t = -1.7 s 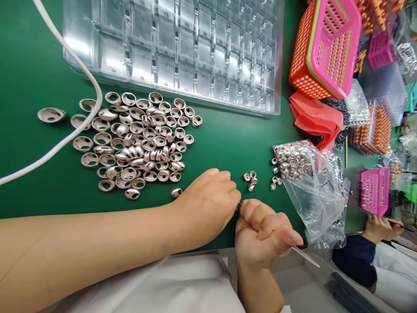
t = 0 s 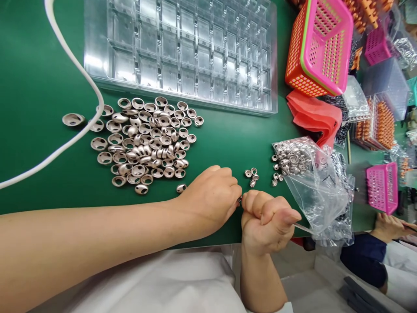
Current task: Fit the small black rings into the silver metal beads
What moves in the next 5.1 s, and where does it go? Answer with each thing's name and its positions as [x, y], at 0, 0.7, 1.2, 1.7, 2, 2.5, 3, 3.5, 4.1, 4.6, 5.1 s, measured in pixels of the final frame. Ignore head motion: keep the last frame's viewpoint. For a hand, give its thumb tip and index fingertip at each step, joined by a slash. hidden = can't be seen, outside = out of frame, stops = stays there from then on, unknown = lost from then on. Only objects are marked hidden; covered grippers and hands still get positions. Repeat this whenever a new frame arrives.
metal tweezers: [278, 217] [277, 221] [281, 223] [281, 217] [280, 217] [279, 216] [277, 215] [277, 216] [304, 229] [288, 223] [282, 220]
silver metal bead: [238, 201] [238, 200] [238, 200] [238, 199] [238, 199] [238, 199] [239, 200] [239, 201] [241, 199] [250, 206] [248, 204]
left hand: [236, 198]/[232, 204] [237, 196]/[229, 207] [236, 199]/[231, 201] [237, 200]/[233, 201] [236, 201]/[231, 201] [236, 200]/[231, 201] [237, 200]/[232, 203] [237, 197]/[231, 204] [238, 200]/[238, 199] [247, 209]/[251, 207] [245, 206]/[249, 205]
right hand: [300, 213]/[264, 223] [290, 207]/[261, 225] [307, 215]/[272, 228] [303, 210]/[271, 222] [301, 210]/[270, 222] [298, 209]/[268, 221] [294, 203]/[267, 221] [288, 202]/[265, 221] [336, 227]/[298, 235] [298, 214]/[294, 198] [286, 214]/[315, 202]

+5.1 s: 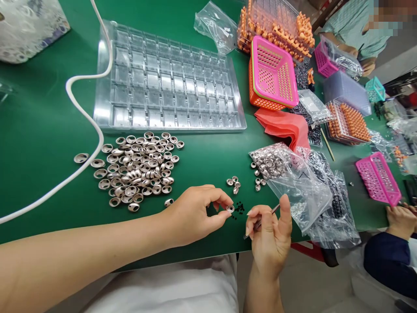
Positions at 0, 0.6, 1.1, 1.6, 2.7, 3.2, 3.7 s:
metal tweezers: [263, 220] [264, 216] [263, 216] [263, 215] [263, 215] [264, 201] [263, 203]
silver metal bead: [231, 209] [231, 208] [230, 208] [232, 201] [234, 197] hidden hidden
left hand: [227, 211]/[232, 210] [227, 211]/[232, 208] [228, 212]/[232, 208] [233, 202]/[231, 206] [238, 200]/[233, 204] unknown
right hand: [267, 214]/[287, 197] [266, 207]/[295, 193] [265, 206]/[269, 191] [266, 208]/[262, 195] [266, 207]/[261, 194] [267, 213]/[263, 185] [269, 212]/[268, 189]

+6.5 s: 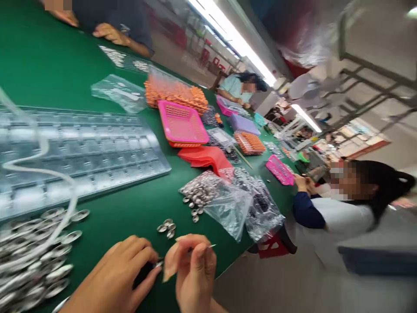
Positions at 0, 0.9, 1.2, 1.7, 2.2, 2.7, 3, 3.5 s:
metal tweezers: [190, 252] [185, 249] [185, 248] [182, 250] [181, 249] [179, 253] [178, 256] [174, 261]
right hand: [202, 244]/[181, 243] [199, 235]/[185, 265] [199, 235]/[185, 265] [194, 238]/[181, 267] [190, 235]/[179, 265] [185, 239]/[174, 271] [184, 241]/[173, 272] [180, 245]/[169, 277]

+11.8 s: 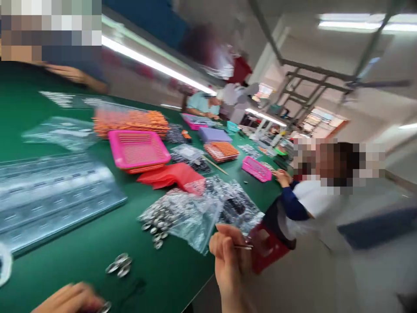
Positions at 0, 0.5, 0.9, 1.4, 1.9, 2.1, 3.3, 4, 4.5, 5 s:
metal tweezers: [237, 246] [167, 285] [158, 285] [143, 289] [122, 286] [122, 287] hidden [121, 281] [109, 287] [127, 283]
silver metal bead: hidden outside [100, 309] outside [107, 310] [108, 308] hidden [108, 308] [107, 310] [113, 306]
right hand: [230, 237]/[221, 226] [172, 272]/[153, 279] [165, 272]/[145, 285] [153, 269]/[139, 310] [131, 266]/[121, 306] [133, 265]/[120, 305] unknown

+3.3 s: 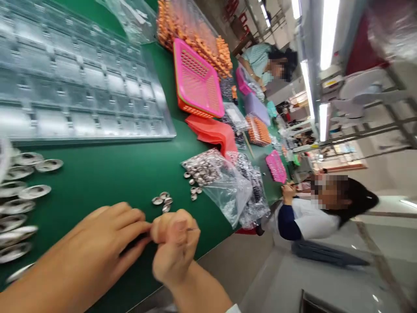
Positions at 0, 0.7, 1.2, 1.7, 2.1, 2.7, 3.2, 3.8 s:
metal tweezers: hidden [186, 227] [179, 230] [190, 232] [189, 232] [186, 238] [189, 238] [213, 248]
left hand: [148, 231]/[152, 239] [151, 235]/[153, 239] [152, 234]/[150, 241] [152, 235]/[152, 236] [152, 234]/[153, 235] [152, 234]/[152, 235] [152, 234]/[153, 233] [144, 222]/[151, 226]

